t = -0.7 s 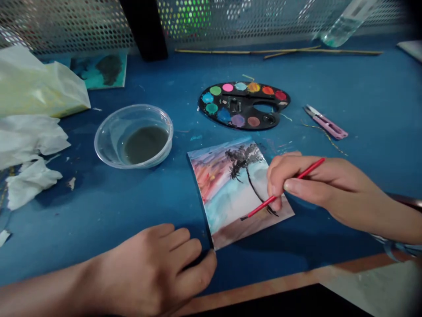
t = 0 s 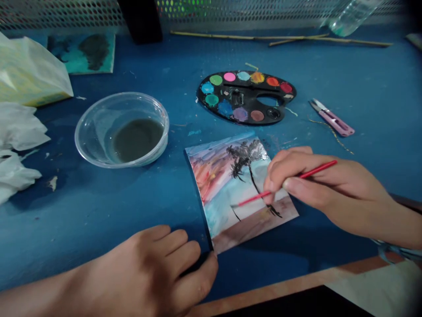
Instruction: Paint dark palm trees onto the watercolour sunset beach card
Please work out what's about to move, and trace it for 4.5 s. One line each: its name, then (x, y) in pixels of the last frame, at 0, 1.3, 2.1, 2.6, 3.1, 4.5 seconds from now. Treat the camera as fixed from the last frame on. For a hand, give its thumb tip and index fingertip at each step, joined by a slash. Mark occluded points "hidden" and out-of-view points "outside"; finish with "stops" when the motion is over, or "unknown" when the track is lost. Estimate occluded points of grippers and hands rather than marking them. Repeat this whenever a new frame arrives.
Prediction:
thin red paintbrush: (285, 184) (290, 161) (276, 169) (276, 168) (272, 170) hidden
left hand: (201, 290)/(215, 265) (194, 288)/(213, 267) (196, 295)/(209, 265) (195, 291)/(210, 265) (194, 288)/(208, 263) (189, 286)/(209, 267)
right hand: (278, 180)/(269, 195) (289, 158)/(281, 172) (271, 166)/(262, 183) (273, 165)/(262, 180) (267, 168)/(256, 182) unknown

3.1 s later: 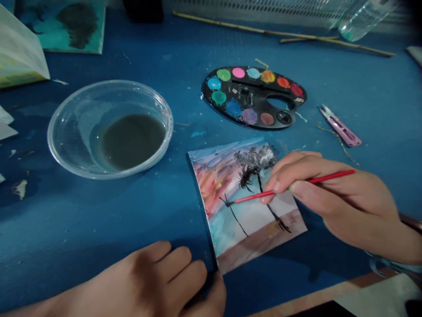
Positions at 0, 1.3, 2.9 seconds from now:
thin red paintbrush: (293, 187) hidden (316, 210)

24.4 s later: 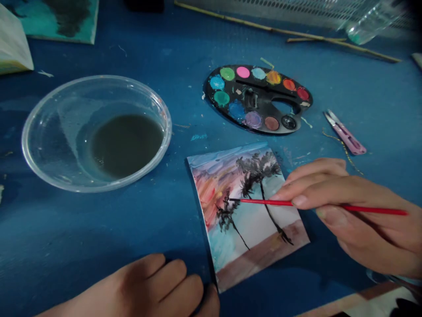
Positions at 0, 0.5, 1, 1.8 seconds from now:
thin red paintbrush: (316, 205) (319, 206) (335, 169) hidden
right hand: (310, 209)/(298, 209) (310, 211)/(298, 211) (317, 178)/(319, 174) unknown

